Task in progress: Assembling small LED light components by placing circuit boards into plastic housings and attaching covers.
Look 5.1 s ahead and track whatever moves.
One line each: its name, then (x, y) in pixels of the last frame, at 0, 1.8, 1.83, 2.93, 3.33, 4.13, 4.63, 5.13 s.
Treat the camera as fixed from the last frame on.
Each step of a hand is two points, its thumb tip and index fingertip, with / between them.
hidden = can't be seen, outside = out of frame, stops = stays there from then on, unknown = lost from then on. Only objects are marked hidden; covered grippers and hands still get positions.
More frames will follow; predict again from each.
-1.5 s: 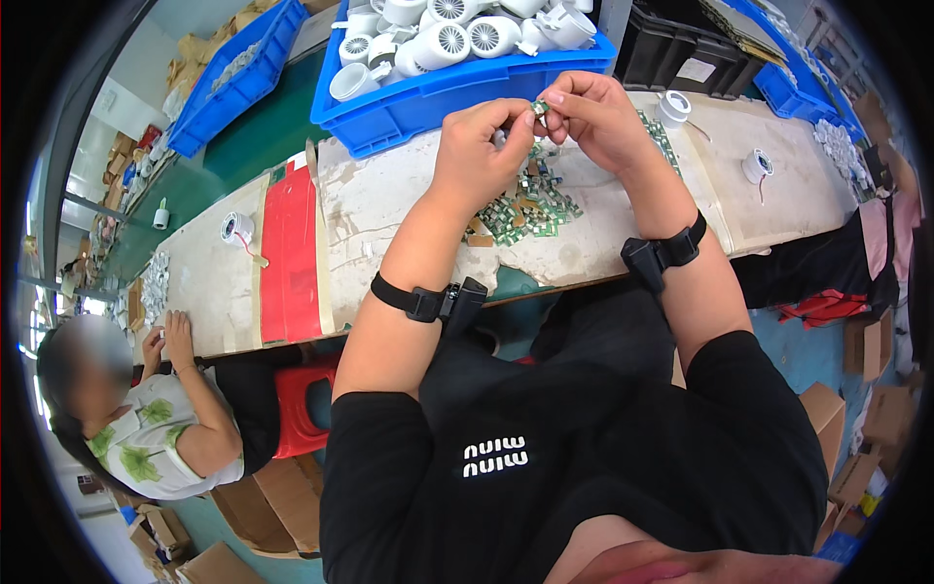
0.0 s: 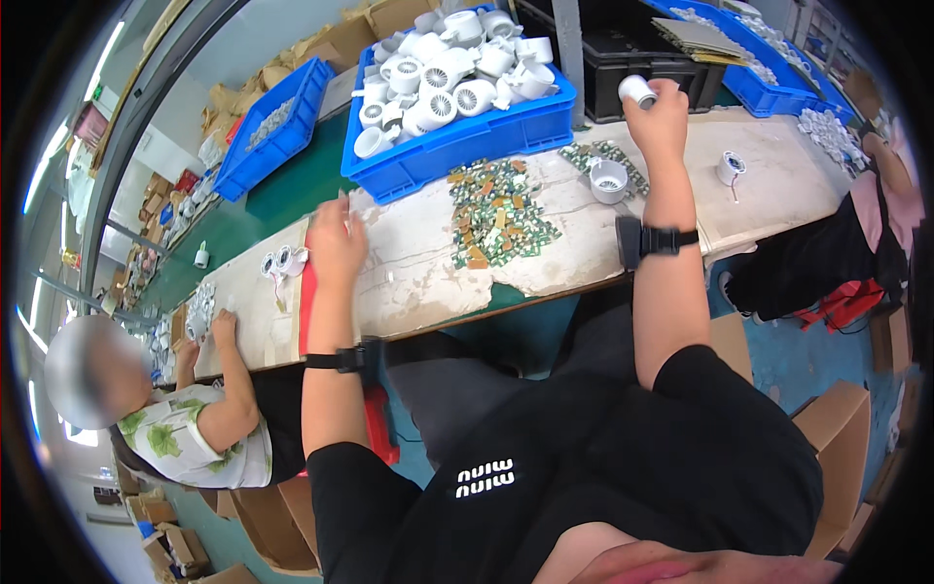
white plastic housing with wires: (636, 92) (478, 188) (480, 188) (480, 196) (473, 184) (487, 204) hidden hidden
small green circuit board: hidden hidden hidden (512, 142) (506, 153) (508, 158) (499, 160) (402, 196)
left hand: (357, 215)/(348, 201) (467, 152)/(486, 142) (463, 150)/(484, 143) (492, 155)/(494, 152) (502, 162)/(501, 162) (506, 164)/(508, 170) (502, 166)/(501, 167) (361, 234)/(348, 224)
right hand: (630, 95)/(656, 85) (512, 166)/(500, 149) (515, 170)/(508, 157) (521, 148)/(522, 147) (520, 150)/(522, 160) (520, 153)/(520, 161) (518, 157)/(513, 160) (522, 146)/(509, 150)

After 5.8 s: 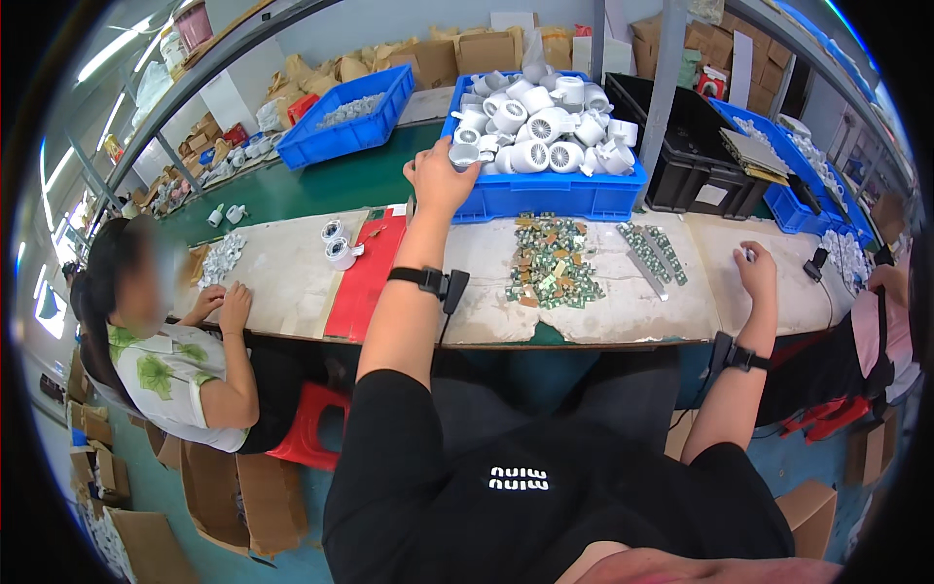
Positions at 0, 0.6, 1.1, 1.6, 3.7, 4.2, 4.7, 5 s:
white plastic housing with wires: (750, 254) (562, 225) (556, 228) (562, 234) (554, 250) (429, 255) (327, 264) (328, 266)
small green circuit board: hidden hidden hidden hidden (576, 214) (494, 227) (407, 245) (365, 255)
left hand: (474, 167)/(445, 140) (552, 206)/(560, 188) (547, 208)/(563, 202) (544, 205)/(565, 201) (569, 218)/(571, 224) (570, 213)/(569, 219) (369, 264)/(362, 257) (459, 303)/(458, 292)
right hand: (734, 250)/(740, 240) (566, 204)/(567, 195) (571, 242)/(567, 213) (568, 222)/(564, 224) (583, 212)/(577, 218) (590, 209)/(582, 210) (582, 203)/(574, 188) (586, 287)/(587, 295)

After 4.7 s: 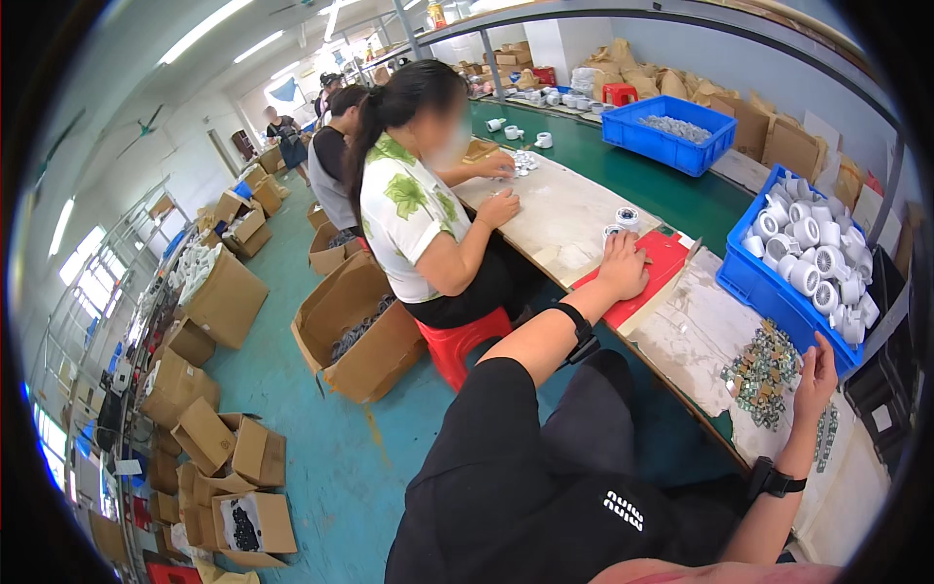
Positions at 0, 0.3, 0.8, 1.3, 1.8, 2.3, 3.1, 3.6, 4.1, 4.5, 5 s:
small green circuit board: (684, 275) (646, 255) (646, 255) (646, 255) (646, 255) (646, 255) (646, 255) (646, 255) (646, 255) hidden hidden
left hand: (644, 264)/(643, 254) (690, 349)/(695, 340) (652, 512)/(658, 510) (664, 479)/(659, 485) (647, 513)/(654, 507) (631, 517)/(639, 510) (638, 502)/(641, 498) (619, 507)/(623, 504) (612, 500)/(617, 488) (613, 507)/(619, 496) (603, 490)/(610, 481)
right hand: (812, 350)/(815, 334) (770, 416)/(767, 422) (671, 535)/(672, 528) (674, 519)/(672, 511) (647, 529)/(650, 526) (650, 541)/(651, 539) (652, 517)/(650, 517) (646, 514)/(643, 524) (639, 495)/(640, 502) (637, 499)/(641, 504) (640, 485)/(634, 491)

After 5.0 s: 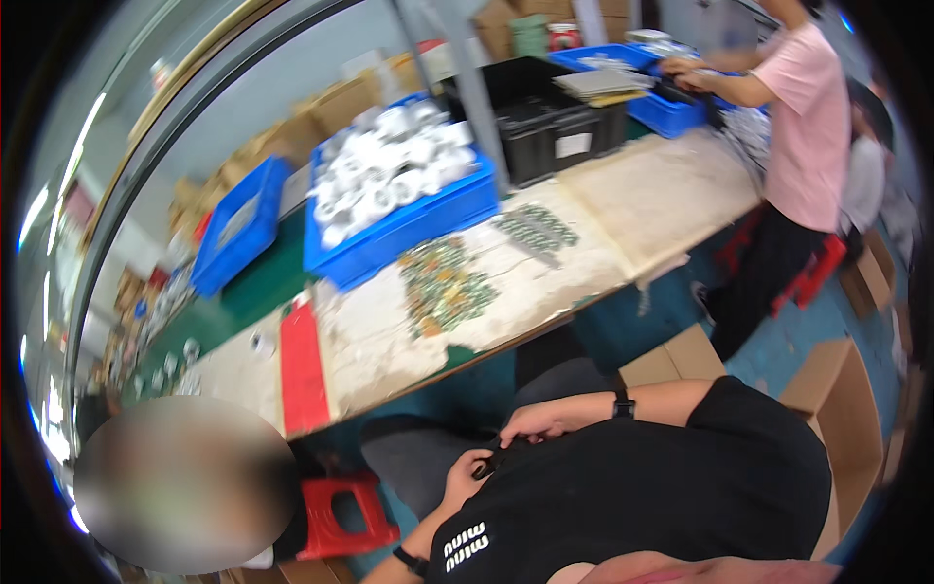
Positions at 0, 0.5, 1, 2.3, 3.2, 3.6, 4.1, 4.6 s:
left hand: (500, 467)/(494, 458) (435, 470)/(435, 470) (346, 499)/(321, 496) (387, 401)/(402, 398) (610, 403)/(588, 390) (615, 410)/(598, 405) (632, 421)/(629, 407) (590, 388)/(584, 404)
right hand: (502, 440)/(509, 444) (567, 389)/(578, 400) (601, 417)/(611, 405) (494, 441)/(490, 443) (548, 344)/(543, 349) (606, 374)/(604, 370) (658, 455)/(637, 423) (594, 416)/(585, 372)

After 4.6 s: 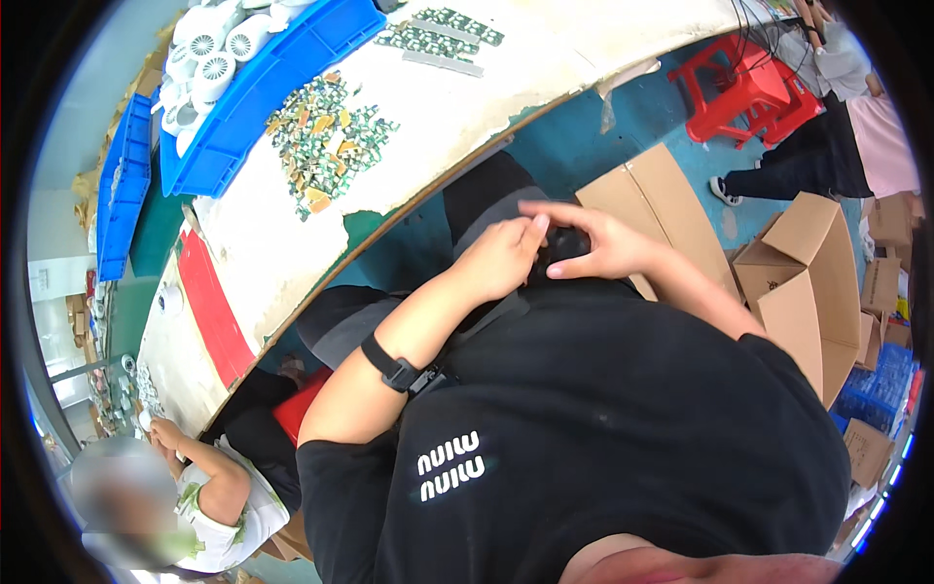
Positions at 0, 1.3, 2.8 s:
left hand: (544, 230)/(539, 249) (405, 453)/(410, 460) (124, 264)/(137, 248)
right hand: (557, 267)/(534, 210) (418, 228)/(416, 224) (322, 406)/(304, 353)

